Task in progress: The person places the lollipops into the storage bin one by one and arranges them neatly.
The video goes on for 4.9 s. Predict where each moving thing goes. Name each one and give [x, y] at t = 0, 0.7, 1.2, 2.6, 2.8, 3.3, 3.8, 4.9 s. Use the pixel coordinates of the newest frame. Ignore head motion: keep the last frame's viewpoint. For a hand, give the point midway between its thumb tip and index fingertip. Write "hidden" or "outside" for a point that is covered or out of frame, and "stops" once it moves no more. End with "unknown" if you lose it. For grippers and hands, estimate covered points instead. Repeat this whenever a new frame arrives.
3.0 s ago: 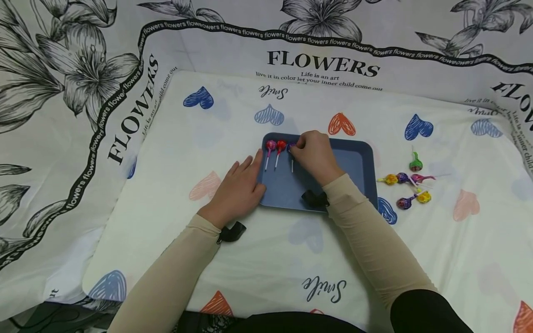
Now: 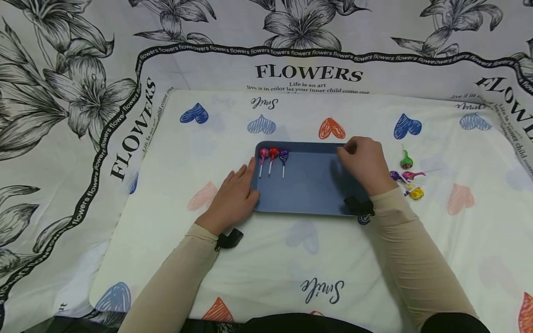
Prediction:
purple lollipop: [396, 177] hidden hidden hidden hidden [394, 175] [395, 173] [390, 164]
right hand: [337, 151] [347, 151] [353, 152] [384, 163] [385, 169] [386, 176] [388, 176] [384, 164]

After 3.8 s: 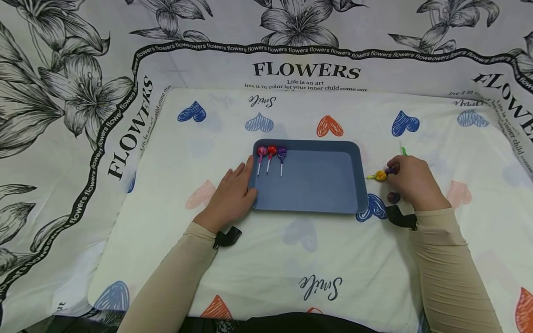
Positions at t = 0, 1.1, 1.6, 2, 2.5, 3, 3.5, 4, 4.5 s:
purple lollipop: [392, 170] [387, 161] [381, 158] [373, 156] [360, 155] [346, 156] [334, 154] [324, 154] [314, 154]
right hand: [386, 173] [381, 161] [372, 157] [367, 156] [354, 154] [341, 154] [329, 151] [321, 152] [310, 152]

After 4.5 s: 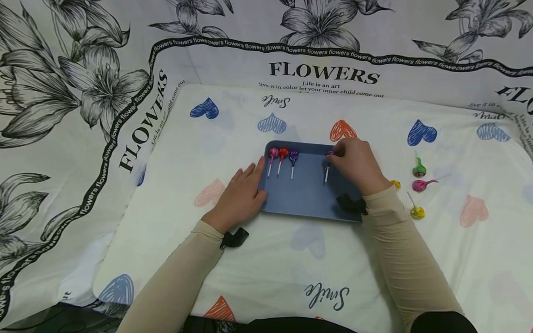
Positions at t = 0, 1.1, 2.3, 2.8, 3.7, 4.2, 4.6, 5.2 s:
purple lollipop: [329, 159] [313, 158] [303, 156] stops
right hand: [325, 156] [308, 157] [299, 158] [299, 159] [310, 159] [321, 158] [327, 158] [335, 157]

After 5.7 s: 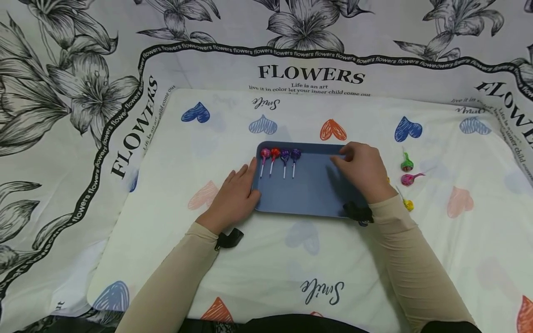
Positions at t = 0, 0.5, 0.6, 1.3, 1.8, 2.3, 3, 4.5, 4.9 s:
right hand: [332, 157] [339, 159] [341, 160] [355, 164] [369, 169] [380, 183] [381, 208] [385, 193] [383, 184]

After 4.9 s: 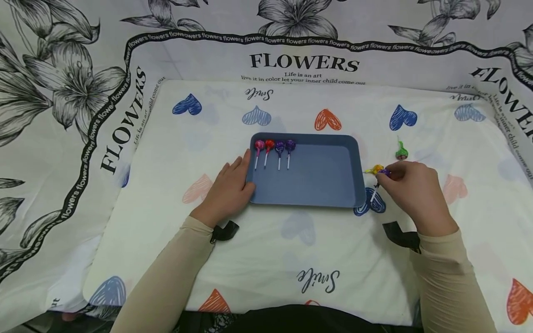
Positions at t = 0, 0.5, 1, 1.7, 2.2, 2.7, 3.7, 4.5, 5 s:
purple lollipop: [382, 177] [370, 167] [355, 161] [333, 147] [321, 144] [310, 142] [303, 146] stops
right hand: [378, 174] [367, 164] [351, 158] [327, 144] [314, 141] [307, 141] [300, 142] [297, 146] [297, 146]

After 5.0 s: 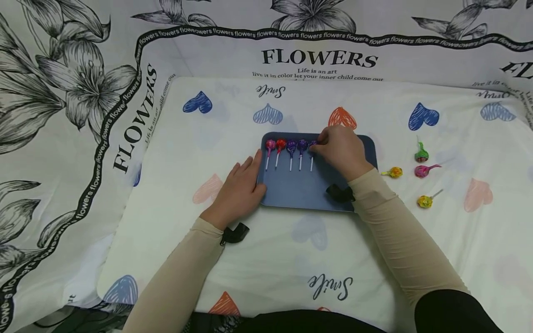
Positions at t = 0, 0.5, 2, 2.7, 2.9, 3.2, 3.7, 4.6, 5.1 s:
right hand: [309, 146] [311, 146] [336, 146] [351, 143] [354, 143] [362, 143] [375, 145] [391, 161] [392, 168]

